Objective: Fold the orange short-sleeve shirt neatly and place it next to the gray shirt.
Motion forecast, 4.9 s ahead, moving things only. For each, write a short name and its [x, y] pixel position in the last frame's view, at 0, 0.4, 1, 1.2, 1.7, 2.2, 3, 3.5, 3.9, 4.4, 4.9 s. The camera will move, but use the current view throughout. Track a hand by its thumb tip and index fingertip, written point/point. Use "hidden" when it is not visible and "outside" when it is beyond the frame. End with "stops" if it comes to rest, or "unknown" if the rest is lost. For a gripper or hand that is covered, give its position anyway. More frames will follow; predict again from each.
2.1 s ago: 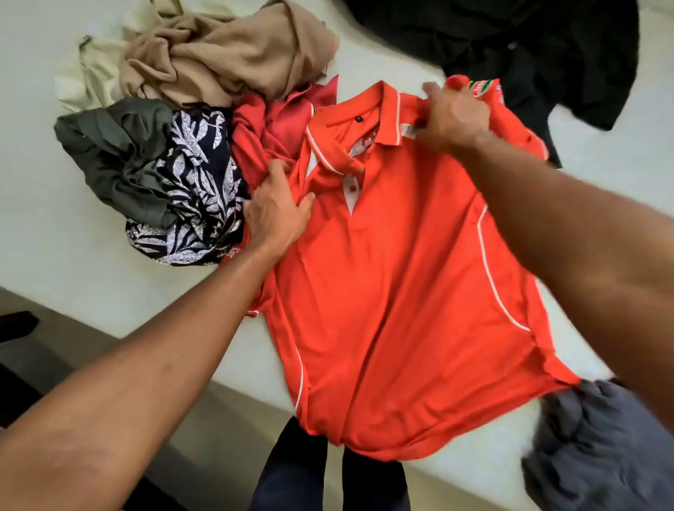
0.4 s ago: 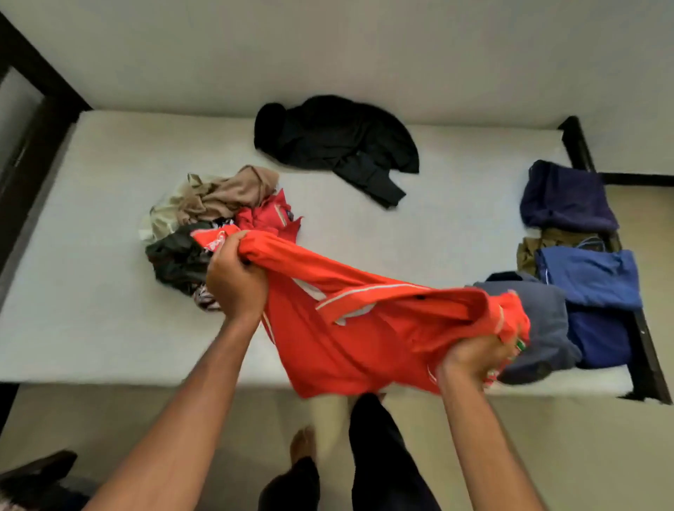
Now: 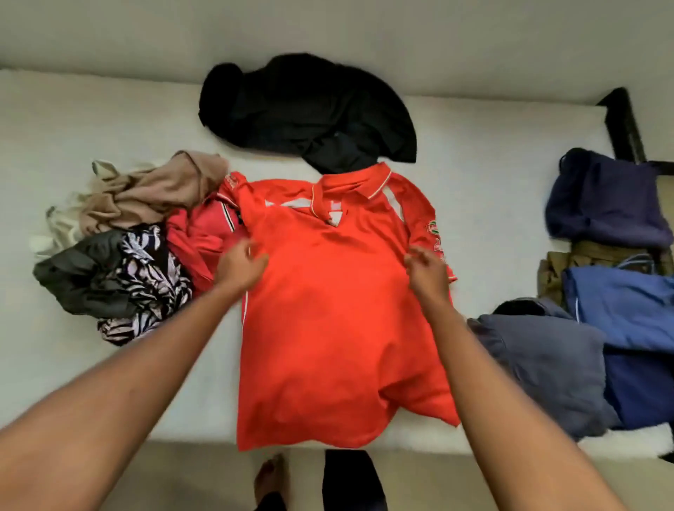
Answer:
orange polo shirt with white trim: [339, 306] [340, 298] [333, 312] [323, 303] [337, 295] [346, 313] [345, 299] [330, 321] [332, 297] [312, 285] [296, 269]
left hand: [267, 272]/[251, 261] [274, 393]/[257, 389] [197, 399]/[187, 389] [216, 399]/[194, 377] [384, 288]/[382, 280] [419, 271]/[432, 247] [378, 222]/[385, 217] [394, 270]/[404, 249] [325, 234]/[329, 230] [258, 211]/[246, 216] [249, 194]/[241, 195]
right hand: [406, 271]/[412, 260] [427, 367]/[452, 355] [410, 458]/[414, 451] [421, 430]/[429, 429] [419, 268]/[452, 262] [502, 228]/[504, 216] [393, 241]/[405, 216] [398, 299]/[403, 281] [370, 263]/[370, 254] [268, 191]/[255, 173] [239, 174]/[241, 176]

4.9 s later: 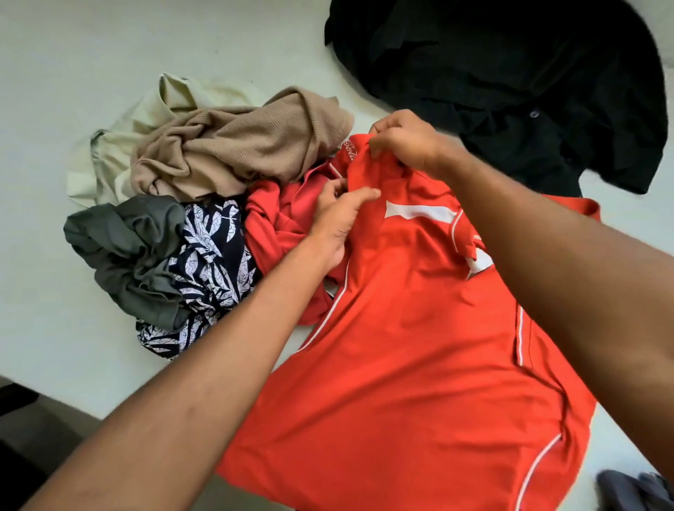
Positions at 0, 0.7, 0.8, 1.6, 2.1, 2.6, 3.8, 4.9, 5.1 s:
orange polo shirt with white trim: [421, 337] [437, 343] [437, 341] [451, 382] [436, 378] [439, 370] [372, 340] [378, 332] [372, 345]
left hand: [382, 196]/[361, 184] [345, 183]/[333, 170] [328, 168]/[324, 160] [411, 274]/[411, 266] [339, 457]/[341, 442] outside/[495, 498] [206, 459]/[225, 448] [234, 444]/[229, 422] [220, 450]/[223, 438]
right hand: [373, 155]/[376, 160] [401, 143]/[387, 146] [399, 148]/[383, 145] [485, 259]/[468, 247] [486, 445]/[475, 420] [589, 342]/[604, 336] [408, 212]/[401, 208] [320, 501]/[340, 492] [319, 510]/[327, 502]

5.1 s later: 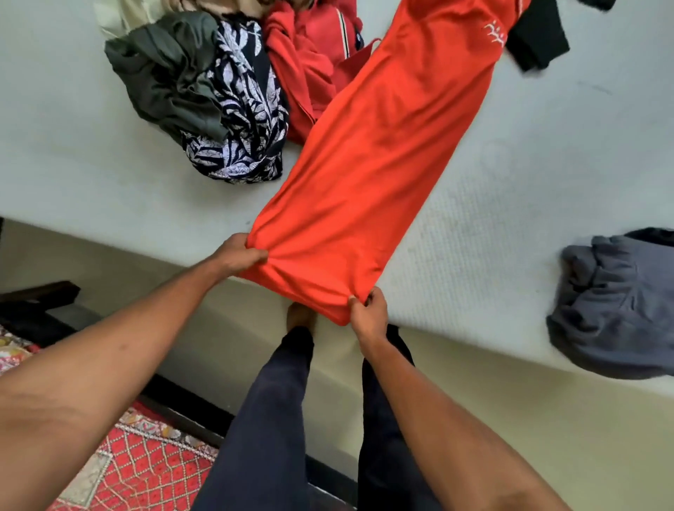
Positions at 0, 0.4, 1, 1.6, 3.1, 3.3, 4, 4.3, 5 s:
orange polo shirt with white trim: [384, 158] [358, 194] [384, 183] [415, 140] [430, 170] [428, 164] [420, 172] [416, 171] [627, 231]
left hand: [267, 257]/[267, 251] [244, 315]/[249, 295] [309, 190]/[314, 155] [385, 164]/[386, 146] [385, 141]/[381, 112] [419, 218]/[421, 160] [395, 251]/[411, 184] [377, 227]/[401, 175] [557, 202]/[563, 202]
right hand: [350, 300]/[355, 295] [339, 364]/[357, 339] [411, 268]/[414, 250] [427, 201]/[429, 186] [486, 165]/[492, 144] [432, 186]/[444, 156] [436, 244]/[433, 195] [426, 219]/[415, 185] [622, 232]/[597, 220]

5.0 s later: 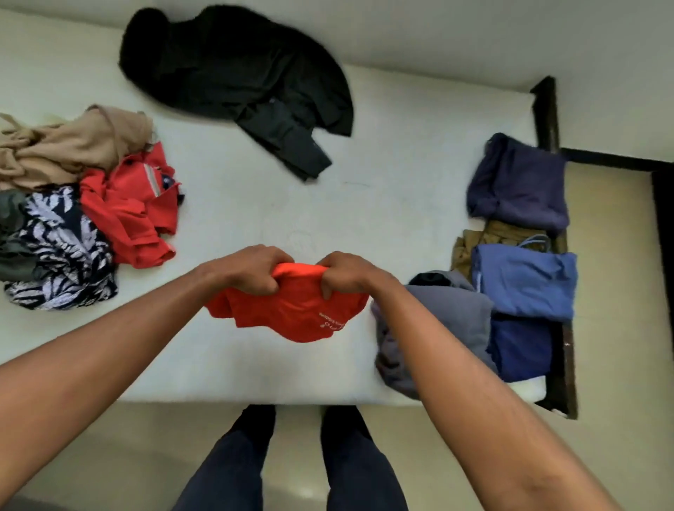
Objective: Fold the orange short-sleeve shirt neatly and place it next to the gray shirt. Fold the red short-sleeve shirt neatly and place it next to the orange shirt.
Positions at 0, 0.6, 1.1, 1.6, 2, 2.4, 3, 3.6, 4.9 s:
orange polo shirt with white trim: [298, 303] [538, 269] [617, 289] [608, 331] [526, 357] [542, 358] [528, 365] [528, 347] [528, 347]
red polo shirt with navy logo: [132, 205] [132, 205] [132, 205] [132, 205] [132, 205] [132, 205] [132, 205] [132, 205] [201, 240]
left hand: [275, 286]/[295, 281] [509, 255]/[513, 252] [587, 283]/[582, 273] [587, 344]/[595, 323] [526, 402]/[522, 372] [535, 372]/[530, 333] [524, 358]/[513, 324] [390, 268]/[395, 264] [205, 240]/[231, 195]
right hand: [336, 296]/[326, 289] [543, 274]/[540, 266] [616, 287]/[612, 275] [631, 346]/[621, 328] [552, 410]/[540, 379] [540, 369]/[547, 345] [522, 339]/[528, 323] [433, 254]/[430, 253] [258, 238]/[239, 238]

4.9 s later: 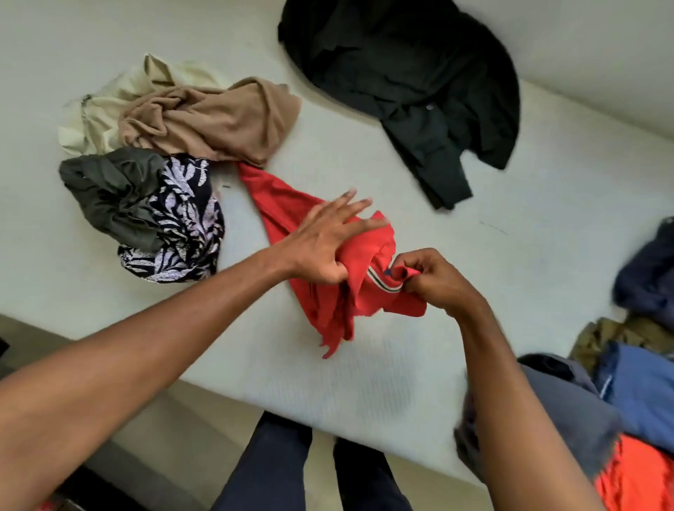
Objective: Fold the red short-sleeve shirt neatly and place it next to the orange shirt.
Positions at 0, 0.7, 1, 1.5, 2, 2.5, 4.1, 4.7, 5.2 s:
red polo shirt with navy logo: [337, 269] [391, 334] [387, 385] [359, 381] [337, 341] [339, 313] outside [411, 382] [443, 311]
left hand: [340, 269]/[380, 223] [366, 378]/[369, 368] [353, 417]/[373, 417] [340, 413]/[336, 366] [349, 370]/[301, 321] [270, 283]/[277, 289] outside unknown
right hand: [404, 289]/[390, 287] [432, 420]/[420, 393] [388, 499]/[371, 460] [368, 402]/[364, 386] [355, 284]/[328, 273] [467, 227]/[445, 202] outside unknown

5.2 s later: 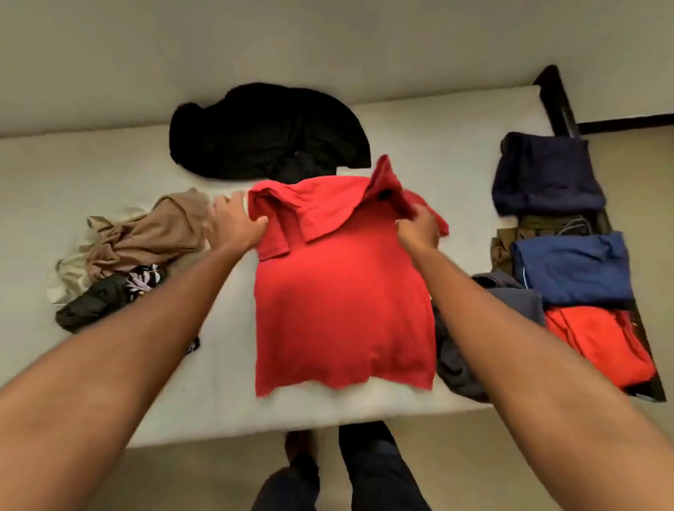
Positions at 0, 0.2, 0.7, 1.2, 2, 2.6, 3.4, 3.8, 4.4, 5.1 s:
red polo shirt with navy logo: [342, 279] [344, 267] [341, 264] [332, 280] [335, 313] [340, 286] [355, 292] [354, 293] [342, 295] [322, 304]
left hand: [267, 222]/[242, 201] [302, 317]/[283, 294] [275, 330]/[265, 336] [237, 382]/[236, 370] [363, 278]/[370, 258] [358, 181]/[359, 173] [430, 230]/[439, 218] [439, 235]/[457, 223] [369, 215]/[379, 215] [266, 264]/[255, 240]
right hand: [398, 224]/[409, 207] [389, 300]/[399, 286] [394, 320]/[412, 313] [396, 382]/[401, 378] [421, 231]/[442, 239] [461, 248]/[465, 240] [453, 275]/[465, 267] [437, 250]/[450, 263] [379, 258]/[376, 245] [321, 226]/[342, 219]

